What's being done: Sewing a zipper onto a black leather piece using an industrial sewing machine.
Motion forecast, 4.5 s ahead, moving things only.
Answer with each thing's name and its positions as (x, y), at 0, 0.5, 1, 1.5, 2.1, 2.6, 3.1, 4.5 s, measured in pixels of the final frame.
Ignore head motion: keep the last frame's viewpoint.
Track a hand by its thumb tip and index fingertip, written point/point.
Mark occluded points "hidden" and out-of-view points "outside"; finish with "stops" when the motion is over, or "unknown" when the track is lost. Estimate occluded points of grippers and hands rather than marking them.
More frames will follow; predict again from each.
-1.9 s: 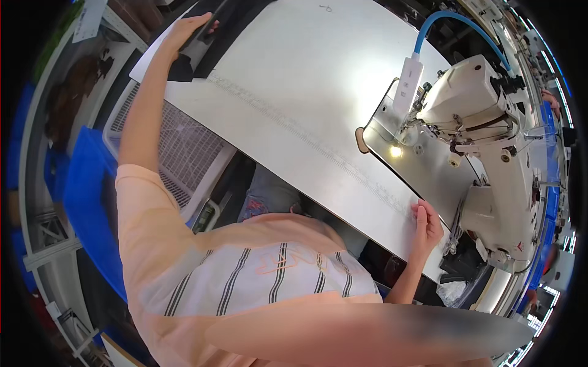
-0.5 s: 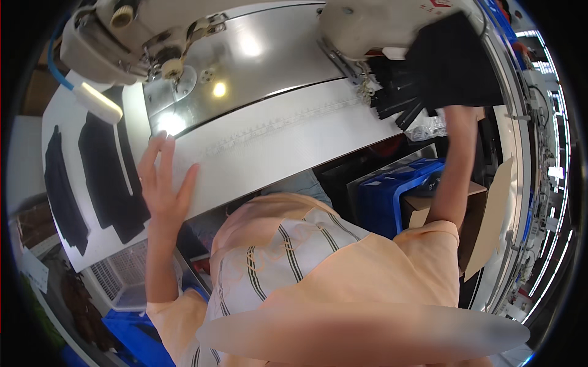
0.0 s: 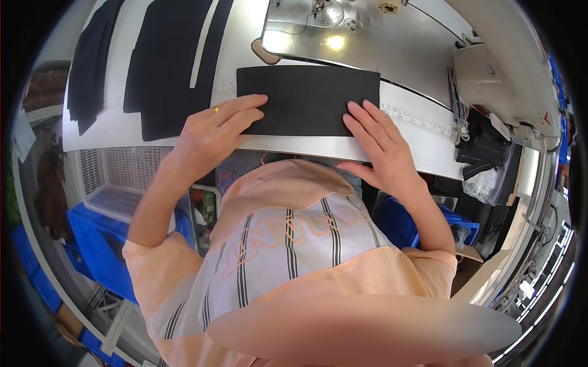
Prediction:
black rectangular lining piece: (308, 101) (312, 99) (315, 96) (317, 115) (309, 111) (313, 113) (344, 111) (347, 106)
narrow black fabric strip: hidden (314, 112) (340, 112) (308, 126) (289, 106) (293, 110) (322, 136) (330, 120)
left hand: (249, 129)/(260, 111) (255, 116)/(262, 109) (258, 152)/(261, 127) (259, 126)/(259, 97) (279, 81)/(294, 53) (284, 82)/(296, 60) (310, 78)/(317, 56) (306, 75)/(314, 57)
right hand: (342, 156)/(344, 115) (366, 110)/(372, 108) (278, 174)/(266, 113) (343, 183)/(348, 175) (496, 153)/(496, 147) (501, 156)/(502, 147) (336, 94)/(329, 76) (339, 78)/(333, 61)

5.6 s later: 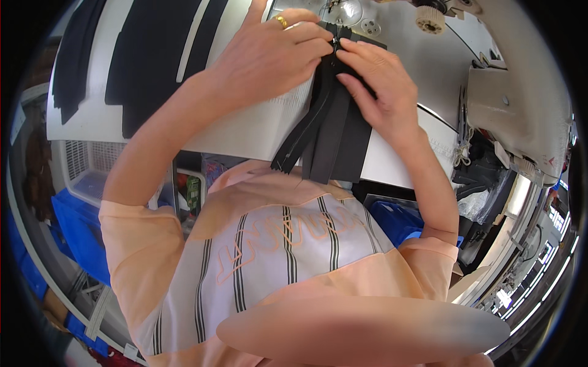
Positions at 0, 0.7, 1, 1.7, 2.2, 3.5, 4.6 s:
black rectangular lining piece: (349, 115) (353, 103) (358, 90) (350, 118) (346, 116) (358, 120) (363, 111)
narrow black fabric strip: (334, 124) (338, 104) (346, 78) (337, 122) (335, 120) (345, 126) (350, 109)
black metal-toothed zipper: (318, 106) (322, 109) (321, 112) (326, 105) (326, 106) (337, 111) (335, 106)
left hand: (307, 74)/(318, 45) (302, 50)/(319, 44) (317, 91)/(321, 48) (311, 86)/(320, 48) (302, 23)/(301, 3) (178, 117)/(174, 81) (313, 7)/outside
right hand: (341, 76)/(340, 52) (311, 178)/(302, 165) (325, 133)/(328, 107) (336, 93)/(338, 68) (335, 93)/(341, 68) (353, 94)/(354, 74) (545, 173)/(548, 166)

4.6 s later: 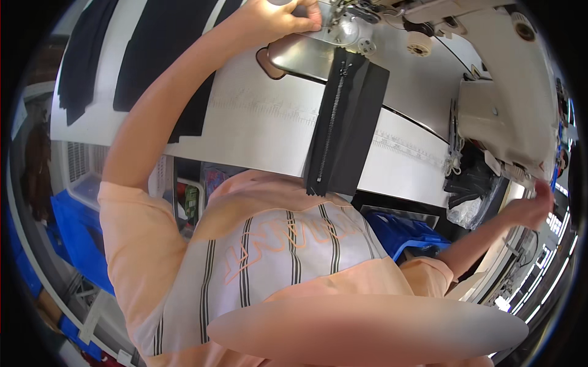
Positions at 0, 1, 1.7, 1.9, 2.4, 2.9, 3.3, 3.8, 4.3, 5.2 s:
black leather panel with slot: (165, 50) (165, 50) (165, 50) (165, 50) (165, 50) (165, 50) (165, 50) (165, 50) (165, 50) (162, 69)
metal thread snips: (453, 124) (364, 45) (385, 35) (396, 38) (445, 64) stops
left hand: (313, 26)/(311, 19) (304, 21)/(311, 6) (302, 14)/(302, 9) outside outside outside (236, 35)/(242, 15) (322, 109)/(327, 77) (322, 111)/(330, 78) (179, 126)/(182, 94)
right hand: (537, 178)/(539, 171) (356, 51)/(362, 38) (371, 24)/(374, 25) (388, 28)/(392, 28) (397, 50)/(401, 35) (378, 72)/(388, 54) (350, 99)/(354, 79) (342, 106)/(348, 81) (340, 108)/(346, 81) (348, 101)/(349, 81)

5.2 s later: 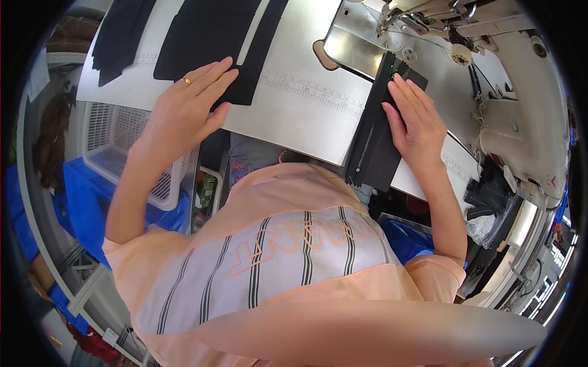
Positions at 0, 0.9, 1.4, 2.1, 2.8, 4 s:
black rectangular lining piece: (390, 133) (390, 134) (417, 153) (404, 147) (387, 150) (387, 145)
black metal-toothed zipper: (374, 121) (374, 120) (406, 139) (392, 135) (362, 112) (363, 108)
black leather panel with slot: (219, 41) (248, 69) (314, 114) (338, 94) (336, 94) (323, 102)
left hand: (222, 102)/(232, 71) (229, 128)/(249, 101) (286, 175)/(302, 161) (311, 161)/(336, 130) (329, 185)/(331, 146) (323, 183)/(329, 155)
right hand: (386, 103)/(391, 84) (388, 103)/(392, 83) (421, 127)/(428, 111) (409, 117)/(417, 100) (387, 93)/(381, 71) (389, 93)/(380, 72)

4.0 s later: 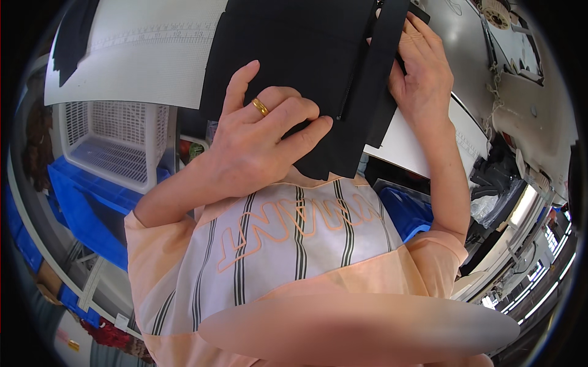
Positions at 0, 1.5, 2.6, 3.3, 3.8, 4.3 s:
black rectangular lining piece: (386, 110) (382, 103) (381, 103) (385, 90) stops
black metal-toothed zipper: (356, 66) (354, 59) (351, 62) (359, 50) stops
black leather panel with slot: (299, 60) (303, 46) (306, 55) (310, 44) stops
left hand: (307, 157)/(312, 125) (308, 184)/(312, 122) (348, 28)/outside (359, 21)/outside stops
right hand: (389, 49)/(378, 24) (379, 53)/(381, 26) (377, 53)/(376, 21) (375, 46)/(384, 12) stops

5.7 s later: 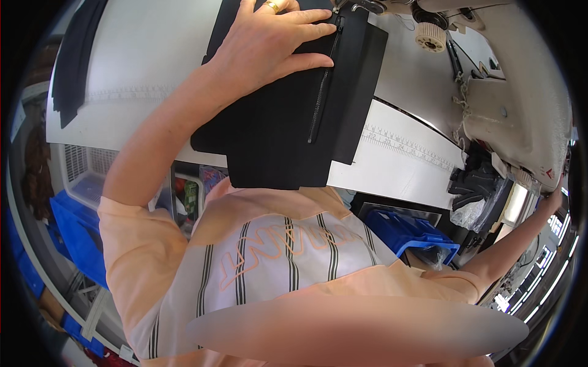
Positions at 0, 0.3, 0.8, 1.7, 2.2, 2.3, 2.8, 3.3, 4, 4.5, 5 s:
black rectangular lining piece: (362, 95) (361, 95) (362, 95) (361, 96) (361, 97) (362, 97) (360, 102) (363, 92) (359, 101) (355, 110) (357, 110)
right hand: (564, 180)/(562, 177) (554, 191)/(551, 180) (555, 187)/(554, 180) (554, 193)/(552, 184) (548, 190)/(549, 181) (548, 195)/(550, 185) (339, 51)/(352, 12) (385, 32)/(394, 15) (369, 40)/(378, 24) (343, 56)/(348, 34) (348, 54)/(349, 32)

